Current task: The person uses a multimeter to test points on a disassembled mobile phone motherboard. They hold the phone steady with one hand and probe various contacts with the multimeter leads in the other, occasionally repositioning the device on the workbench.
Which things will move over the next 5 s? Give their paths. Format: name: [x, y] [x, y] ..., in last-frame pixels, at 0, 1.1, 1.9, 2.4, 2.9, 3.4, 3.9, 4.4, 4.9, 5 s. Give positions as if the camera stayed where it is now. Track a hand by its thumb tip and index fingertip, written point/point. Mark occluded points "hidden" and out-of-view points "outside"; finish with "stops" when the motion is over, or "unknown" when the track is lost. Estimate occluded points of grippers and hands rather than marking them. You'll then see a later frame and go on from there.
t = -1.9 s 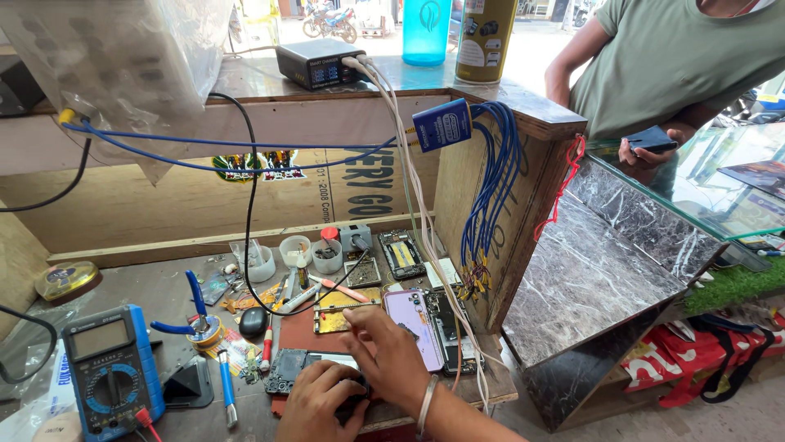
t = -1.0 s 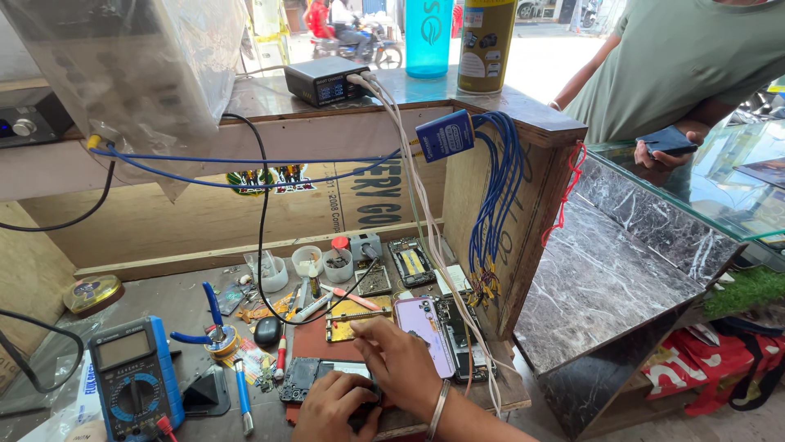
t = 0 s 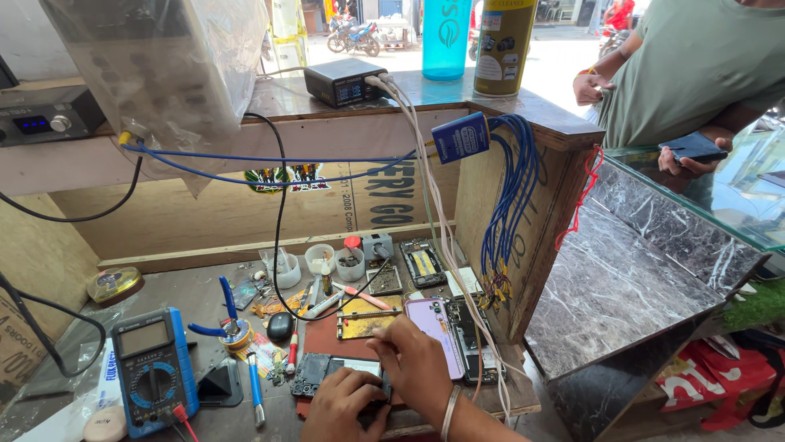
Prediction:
red precision screwdriver: [381, 352] [454, 339] [447, 343] [449, 340] [416, 350] [411, 350] [412, 350] [388, 357] stops
left hand: [382, 409]/[378, 398] [383, 406]/[378, 399] [381, 404]/[376, 397] [381, 404]/[376, 397] [381, 407]/[368, 381] [381, 406]/[368, 383] [380, 406]/[369, 383] [380, 407]/[369, 382] [381, 407]/[363, 370] [380, 406]/[361, 370]
right hand: [371, 342]/[378, 330] [451, 350]/[461, 318] [445, 353]/[447, 316] [445, 351]/[453, 314] [411, 364]/[423, 321] [407, 363]/[418, 321] [406, 362]/[417, 320] [387, 370]/[386, 332] [380, 350]/[382, 334] [381, 350]/[381, 335]

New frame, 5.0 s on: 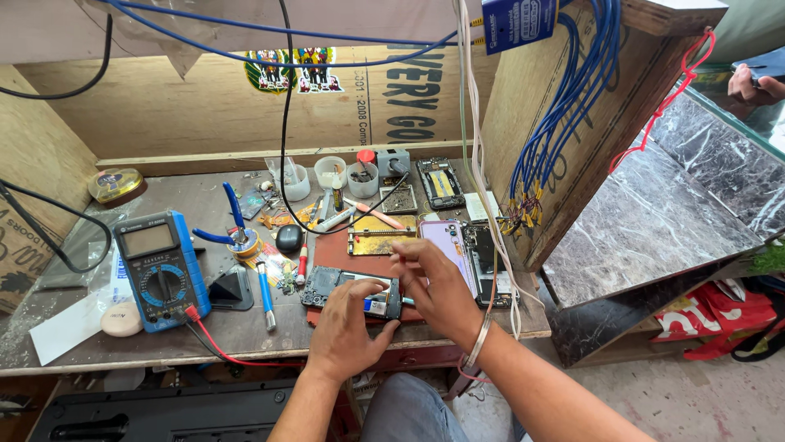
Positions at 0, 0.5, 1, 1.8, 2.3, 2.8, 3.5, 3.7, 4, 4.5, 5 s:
red precision screwdriver: [401, 275] [403, 273] [409, 277] [470, 247] [457, 262] [452, 265] [418, 272] [410, 273] stops
right hand: [399, 268]/[399, 253] [396, 273]/[402, 255] [399, 268]/[410, 256] [455, 264]/[479, 219] [453, 273]/[463, 229] [448, 277]/[458, 234] [415, 285]/[430, 238] [406, 286]/[418, 242] stops

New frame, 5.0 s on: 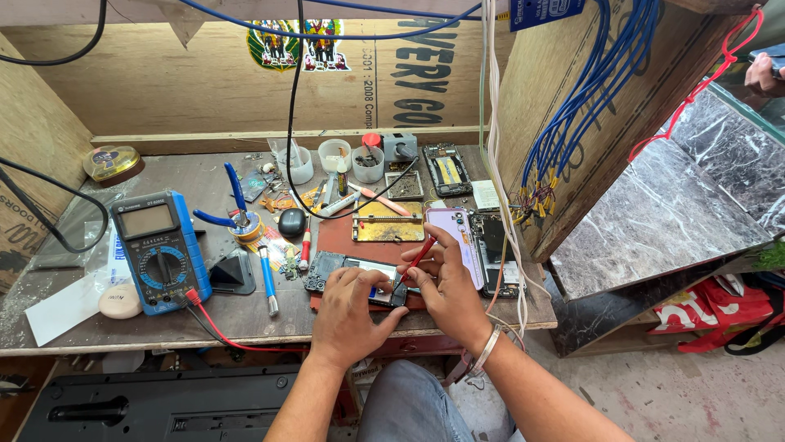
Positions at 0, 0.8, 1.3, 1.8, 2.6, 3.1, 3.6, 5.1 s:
red precision screwdriver: [417, 259] [399, 268] [398, 258] [400, 265] [401, 268] [401, 264] [493, 248] [469, 246]
left hand: [403, 310]/[383, 279] [400, 310]/[382, 280] [400, 311]/[380, 285] [400, 310]/[382, 287] [402, 309]/[383, 289] [403, 311]/[385, 290] [407, 307]/[386, 291] [354, 289]/[345, 275]
right hand: [415, 271]/[425, 226] [397, 270]/[393, 245] [390, 260]/[394, 237] [393, 257]/[397, 239] [395, 255]/[398, 240] [401, 278]/[403, 239] [488, 258]/[516, 221] [463, 257]/[487, 217]

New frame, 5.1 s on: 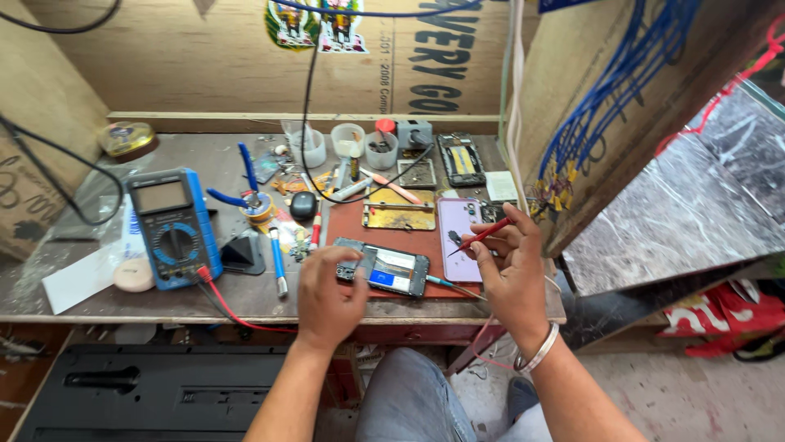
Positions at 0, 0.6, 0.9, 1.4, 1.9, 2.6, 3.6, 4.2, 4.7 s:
black phone with back cover removed: [379, 268] [367, 268] [363, 270] [364, 269] [362, 270] [360, 271] [363, 272] stops
red precision screwdriver: [482, 236] [382, 225] [380, 228] [378, 228] [375, 230] [342, 246] [342, 246] [344, 245] [346, 239]
left hand: [364, 273]/[355, 259] [334, 278]/[335, 256] stops
right hand: [475, 247]/[503, 207] [379, 238]/[398, 195] [375, 241]/[393, 198] [372, 240]/[389, 196] [371, 243]/[387, 197] [335, 234]/[330, 211] [338, 232]/[337, 214] [335, 227]/[335, 212] [340, 222]/[342, 208]

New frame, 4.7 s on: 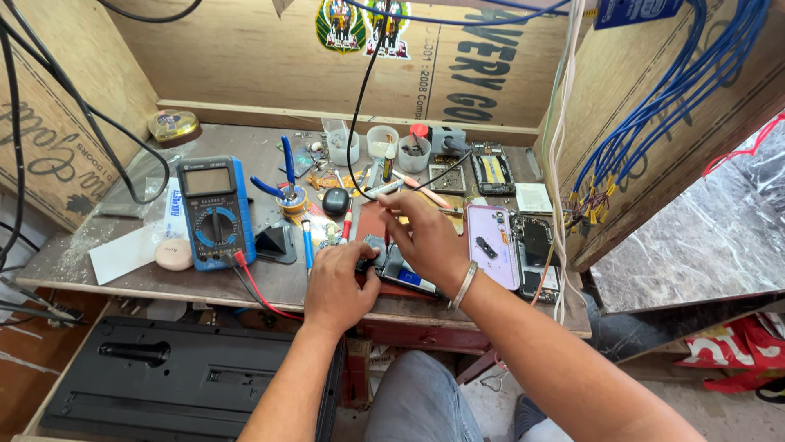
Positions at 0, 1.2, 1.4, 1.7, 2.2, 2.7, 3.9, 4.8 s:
black phone with back cover removed: [402, 266] [412, 266] [414, 265] [414, 264] [417, 269] [423, 283] [529, 369] [508, 360]
red precision screwdriver: [388, 233] [447, 302] [446, 299] [447, 297] [446, 282] [463, 294] [647, 414] [603, 403]
left hand: [369, 269]/[370, 253] [365, 260]/[367, 234] [365, 258]/[372, 228] [357, 258]/[372, 231] [359, 261]/[369, 225] [365, 302]/[345, 277] [507, 379]/[502, 351] [470, 363]/[463, 337]
right hand: [383, 217]/[386, 203] [436, 312]/[434, 287] [439, 309]/[435, 287] [441, 309]/[436, 284] [434, 313]/[436, 273] [442, 321]/[445, 289] [559, 391]/[570, 346] [527, 385]/[545, 350]

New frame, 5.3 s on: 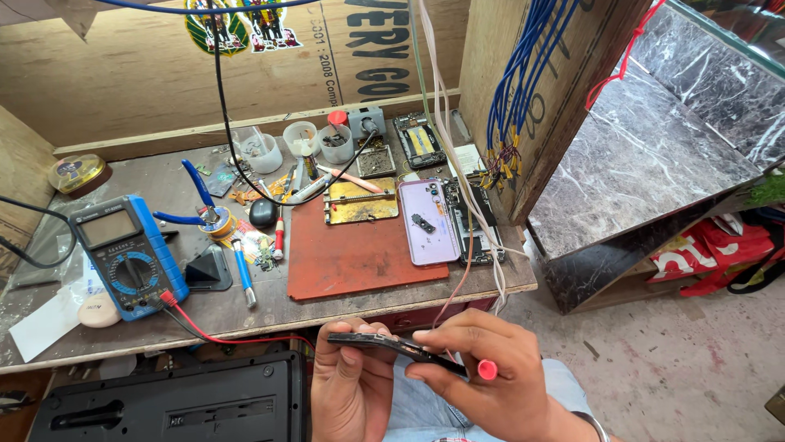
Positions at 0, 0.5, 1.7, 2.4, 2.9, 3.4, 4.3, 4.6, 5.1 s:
black phone with back cover removed: [399, 347] [397, 347] [400, 347] [423, 336] [403, 332] [374, 305] [350, 282] stops
red precision screwdriver: [487, 370] [480, 370] [475, 360] [505, 357] [457, 362] [408, 327] [424, 228] [416, 233] [417, 232]
left hand: [348, 352]/[346, 331] [349, 350]/[347, 330] [402, 354]/[373, 328] [401, 352]/[404, 319] [367, 320]/[351, 283] [376, 315]/[370, 297] [350, 319]/[326, 281] [311, 291]/[301, 263] [293, 272]/[296, 253]
right hand: [415, 375]/[423, 331] [413, 370]/[425, 343] [410, 373]/[418, 321] [444, 349]/[450, 311] [420, 360]/[425, 338] [386, 353]/[392, 321] [427, 244]/[419, 225] [418, 247]/[414, 232] [416, 241]/[409, 214]

